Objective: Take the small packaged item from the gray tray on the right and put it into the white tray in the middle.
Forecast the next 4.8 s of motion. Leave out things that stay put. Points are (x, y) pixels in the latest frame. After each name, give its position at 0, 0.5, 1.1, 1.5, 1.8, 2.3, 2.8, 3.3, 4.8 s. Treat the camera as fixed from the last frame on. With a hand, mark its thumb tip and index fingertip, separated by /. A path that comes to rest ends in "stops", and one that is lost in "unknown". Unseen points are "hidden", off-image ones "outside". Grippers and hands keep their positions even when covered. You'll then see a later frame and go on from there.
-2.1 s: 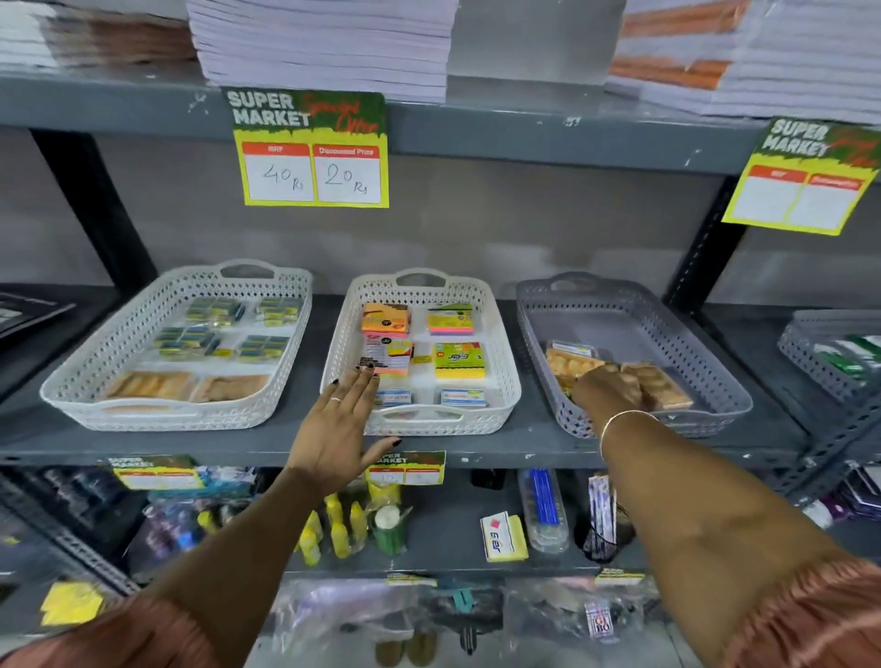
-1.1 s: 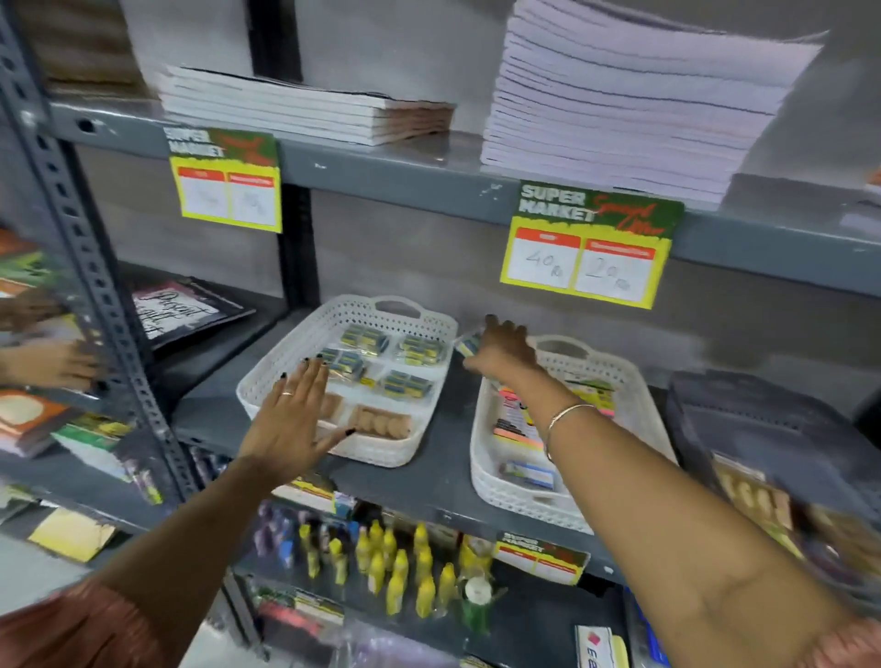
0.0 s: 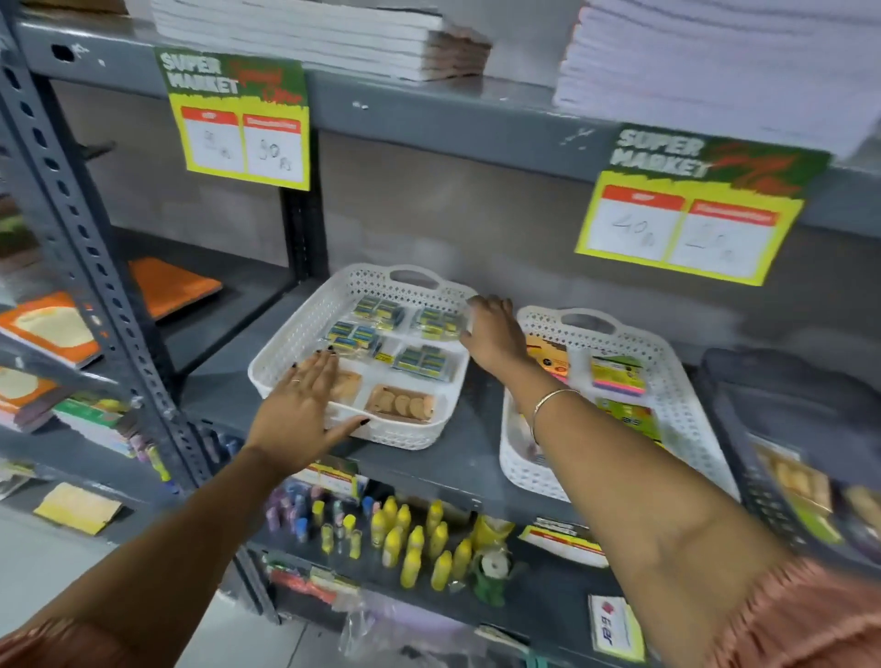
pack of light tan wooden pieces: (796, 481) (796, 481) (796, 481) (788, 426) (665, 340) (387, 370) (382, 390) (416, 397) (416, 397)
green sticky note pack: (815, 523) (815, 523) (815, 523) (815, 523) (815, 523) (815, 523) (815, 523) (815, 523) (756, 389)
left hand: (369, 410)/(329, 356) (600, 478)/(561, 405) (604, 499)/(558, 424) (604, 504)/(569, 417) (497, 429)/(455, 362) (344, 435)/(310, 369) (343, 433)/(308, 378) (448, 424)/(413, 361) (598, 480)/(555, 396)
right hand: (466, 329)/(475, 303) (760, 415)/(762, 408) (794, 478)/(810, 462) (780, 438)/(809, 415) (653, 350)/(682, 331) (383, 392)/(396, 353) (370, 406)/(389, 368) (505, 348)/(520, 323) (724, 404)/(764, 385)

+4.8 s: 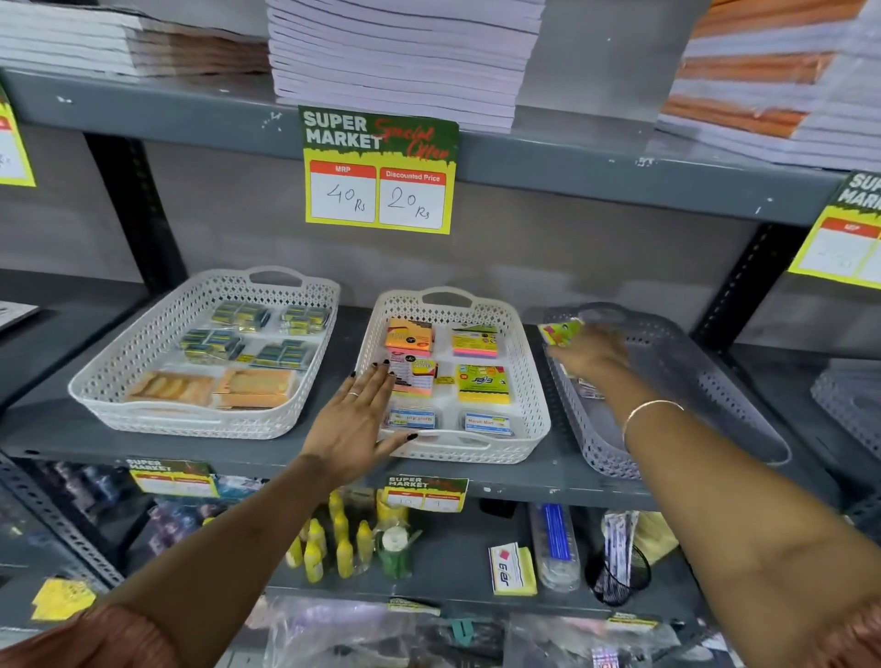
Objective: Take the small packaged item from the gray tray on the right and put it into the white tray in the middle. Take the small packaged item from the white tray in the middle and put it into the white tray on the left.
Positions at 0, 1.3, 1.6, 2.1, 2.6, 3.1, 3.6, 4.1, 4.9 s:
green sticky note pack: (560, 332) (480, 380) stops
clear box with blue and white label: (589, 390) hidden (581, 379) (538, 326) (479, 404) (485, 408) stops
pack of brown wooden pieces: (688, 424) (688, 424) (688, 424) (688, 424) (688, 424) (688, 424) (663, 414) (614, 356) (213, 337)
left hand: (415, 428)/(392, 365) (418, 429)/(400, 382) (417, 424)/(394, 396) (418, 424)/(395, 392) (417, 425)/(395, 390) (476, 439)/(449, 389) (571, 477)/(546, 402) (561, 470)/(542, 400) (139, 415)/(114, 380)
right hand: (545, 350)/(579, 330) (580, 376)/(592, 370) (592, 382)/(600, 369) (531, 346)/(544, 322) (481, 418)/(483, 393) (533, 371)/(547, 348) (662, 413)/(692, 415) (616, 360)/(626, 349) (218, 353)/(221, 348)

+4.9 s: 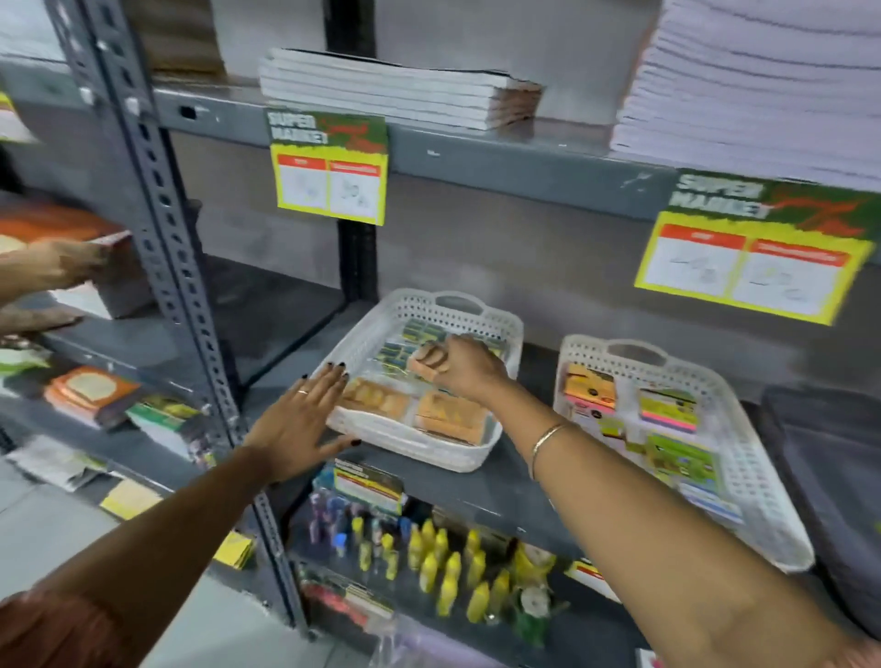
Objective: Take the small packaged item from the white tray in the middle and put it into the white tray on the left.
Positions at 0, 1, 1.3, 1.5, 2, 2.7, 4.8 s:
pack of brown wooden pieces: (428, 362) (384, 389) stops
clear box with blue and white label: outside outside outside outside outside (857, 449) (629, 483)
left hand: (366, 426)/(339, 384) (394, 430)/(367, 370) (589, 480)/(555, 402) (649, 534)/(609, 449) (651, 529)/(600, 460) (634, 523)/(593, 436) (610, 483)/(611, 434)
right hand: (428, 377)/(428, 371) (445, 347)/(457, 320) (626, 370)/(633, 353) (770, 435)/(785, 428) outside (827, 462)/(844, 441) (696, 519)/(687, 475)

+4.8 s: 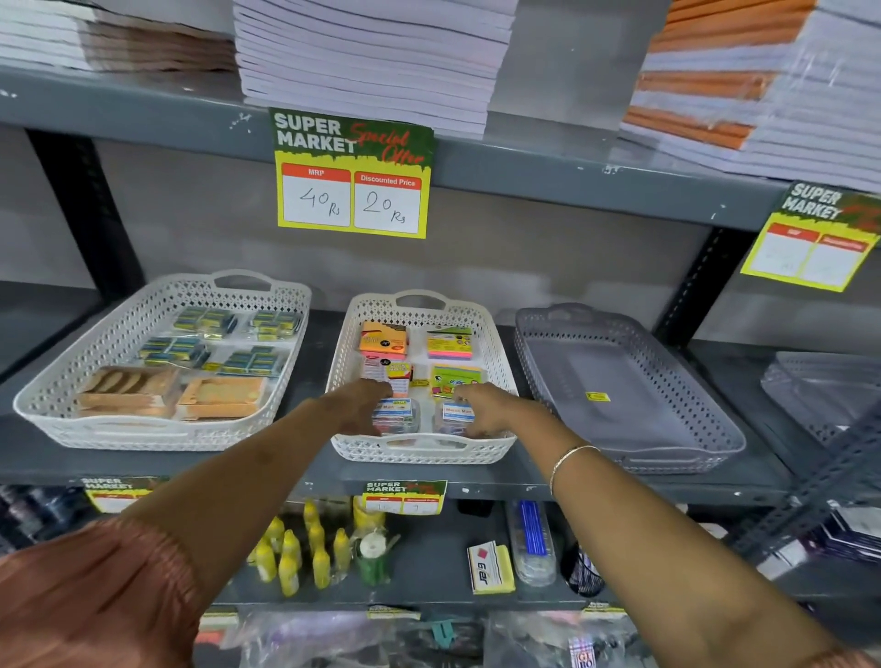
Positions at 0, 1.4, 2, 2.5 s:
pack of light tan wooden pieces: (222, 395) (222, 395) (201, 396) (199, 398)
left hand: (391, 417)/(391, 375) (333, 321)/(336, 291) unknown
right hand: (457, 426)/(454, 393) (394, 342)/(394, 295) (221, 420)/(199, 371) (222, 413)/(207, 376)

